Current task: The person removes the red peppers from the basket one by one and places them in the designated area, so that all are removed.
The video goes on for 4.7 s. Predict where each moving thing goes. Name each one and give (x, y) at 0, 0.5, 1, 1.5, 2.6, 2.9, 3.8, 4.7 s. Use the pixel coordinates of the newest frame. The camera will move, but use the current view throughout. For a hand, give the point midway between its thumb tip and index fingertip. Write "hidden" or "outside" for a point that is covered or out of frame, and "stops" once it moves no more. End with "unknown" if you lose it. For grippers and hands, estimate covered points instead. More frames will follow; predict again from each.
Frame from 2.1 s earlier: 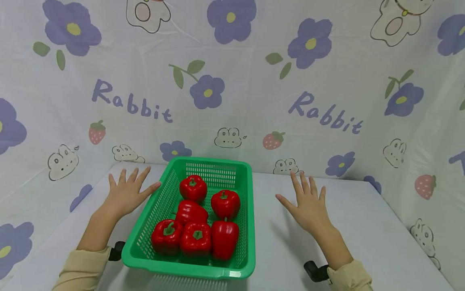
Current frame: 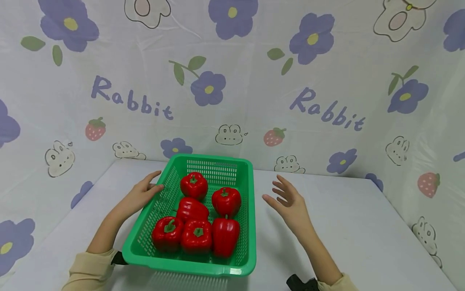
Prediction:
right hand: (271, 182) (263, 182) (252, 184) (239, 188) (217, 205) (211, 210) (203, 219) (203, 226)

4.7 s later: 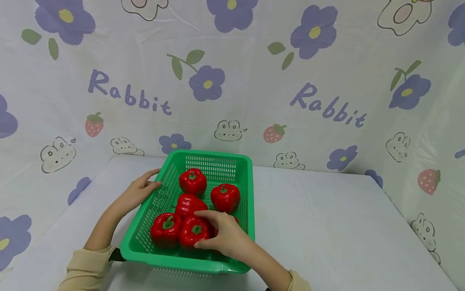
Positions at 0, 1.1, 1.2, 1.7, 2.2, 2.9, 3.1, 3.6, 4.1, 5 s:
red bell pepper: (195, 232) (194, 231) (194, 230) (195, 221) (202, 212) (224, 188) (231, 184) (246, 180) (259, 179) (273, 182)
right hand: (202, 220) (203, 219) (203, 218) (207, 208) (212, 201) (236, 181) (243, 178) (257, 175) (269, 174) (281, 175)

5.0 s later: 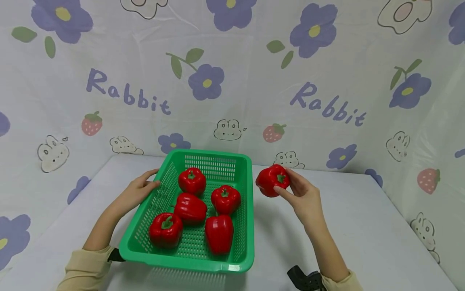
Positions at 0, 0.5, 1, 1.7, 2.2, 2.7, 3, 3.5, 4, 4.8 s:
red bell pepper: (272, 181) (277, 185) (279, 189) (281, 194) (280, 196) (280, 195) stops
right hand: (280, 174) (284, 178) (285, 181) (286, 186) (285, 187) (284, 186) (284, 186) (284, 186) (284, 182) (268, 178)

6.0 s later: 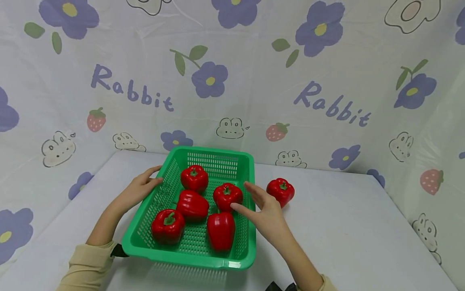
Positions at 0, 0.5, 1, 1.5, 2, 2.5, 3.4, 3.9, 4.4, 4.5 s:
right hand: (243, 189) (236, 190) (232, 191) (228, 195) (225, 202) (224, 209) (220, 212) (220, 210) (219, 219) (219, 219)

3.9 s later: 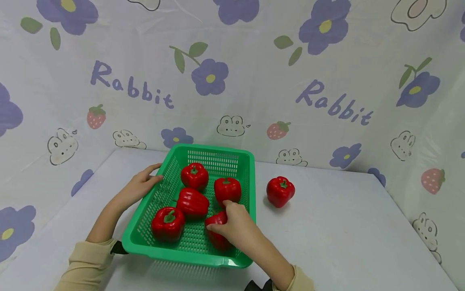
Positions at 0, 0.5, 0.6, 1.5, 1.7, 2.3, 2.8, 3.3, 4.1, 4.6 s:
red bell pepper: (218, 230) (217, 230) (216, 231) (215, 231) (212, 228) (210, 221) (211, 211) (229, 194) (276, 176) (300, 172)
right hand: (220, 209) (219, 218) (219, 217) (218, 215) (217, 212) (218, 204) (221, 196) (241, 184) (284, 171) (305, 168)

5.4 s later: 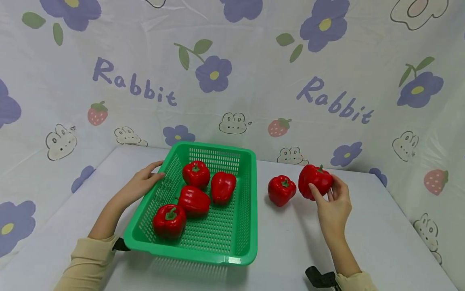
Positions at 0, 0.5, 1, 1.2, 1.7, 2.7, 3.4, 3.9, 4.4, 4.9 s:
red bell pepper: (315, 182) (315, 187) (314, 192) (313, 193) (311, 195) (308, 186) stops
right hand: (318, 176) (319, 181) (317, 184) (316, 185) (314, 187) (316, 190) (310, 191) (316, 188) (319, 183) (314, 181)

